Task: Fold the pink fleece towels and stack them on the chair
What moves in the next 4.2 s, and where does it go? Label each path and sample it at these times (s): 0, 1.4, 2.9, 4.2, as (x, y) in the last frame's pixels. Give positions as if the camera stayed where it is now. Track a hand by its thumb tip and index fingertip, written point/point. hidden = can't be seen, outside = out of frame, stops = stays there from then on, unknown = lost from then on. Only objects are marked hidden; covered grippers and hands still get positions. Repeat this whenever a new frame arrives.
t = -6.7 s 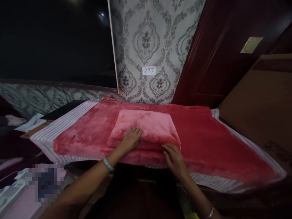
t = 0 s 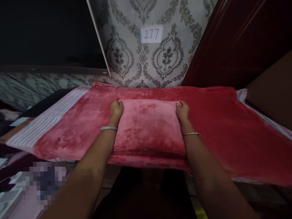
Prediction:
left hand: (120, 102)/(119, 99) (119, 102)/(118, 99) (118, 123)/(112, 114) (138, 97)/(133, 89)
right hand: (177, 105)/(176, 101) (175, 105)/(175, 101) (183, 132)/(187, 120) (163, 95)/(166, 90)

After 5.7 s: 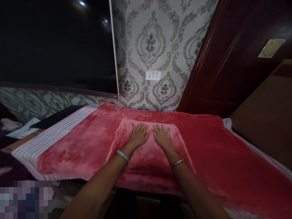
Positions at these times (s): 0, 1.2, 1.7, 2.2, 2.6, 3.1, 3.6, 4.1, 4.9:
left hand: (148, 135)/(147, 128) (148, 159)/(149, 145) (132, 152)/(131, 141) (138, 120)/(136, 115) (135, 124)/(133, 122) (134, 123)/(133, 121) (134, 123)/(133, 121) (135, 122)/(133, 120) (149, 131)/(148, 125)
right hand: (155, 133)/(153, 127) (156, 155)/(154, 143) (170, 156)/(168, 146) (164, 121)/(164, 118) (164, 128)/(164, 126) (164, 127)/(164, 125) (164, 127)/(164, 125) (164, 126)/(165, 123) (152, 130)/(152, 124)

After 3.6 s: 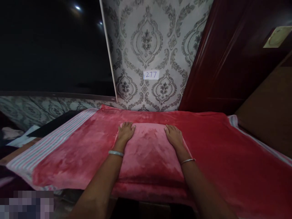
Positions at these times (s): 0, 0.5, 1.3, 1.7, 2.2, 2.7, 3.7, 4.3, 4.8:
left hand: (134, 126)/(133, 123) (135, 125)/(133, 122) (150, 133)/(149, 126) (150, 133)/(148, 127) (151, 132)/(149, 125) (151, 164)/(151, 148) (137, 130)/(133, 125) (135, 129)/(133, 124) (118, 139)/(115, 132)
right hand: (166, 128)/(166, 126) (166, 127)/(167, 124) (154, 132)/(153, 126) (154, 131)/(153, 126) (154, 130)/(154, 125) (155, 154)/(152, 142) (166, 130)/(167, 127) (174, 134)/(175, 128) (184, 143)/(179, 140)

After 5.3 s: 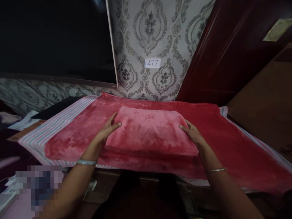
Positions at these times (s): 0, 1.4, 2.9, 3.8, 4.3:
left hand: (123, 123)/(118, 112) (139, 118)/(136, 111) (137, 114)/(136, 111) (150, 155)/(155, 141) (152, 155)/(156, 141)
right hand: (179, 126)/(178, 119) (163, 119)/(164, 113) (160, 117)/(161, 114) (143, 121)/(143, 115) (142, 120)/(143, 114)

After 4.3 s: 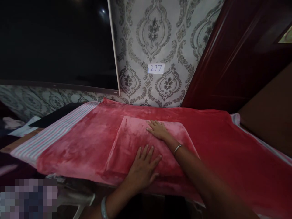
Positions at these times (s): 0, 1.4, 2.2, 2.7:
left hand: (158, 173)/(161, 155) (132, 158)/(131, 144) (137, 164)/(137, 147) (183, 176)/(187, 150)
right hand: (146, 129)/(146, 121) (178, 159)/(176, 147) (194, 162)/(198, 151) (201, 155)/(197, 145)

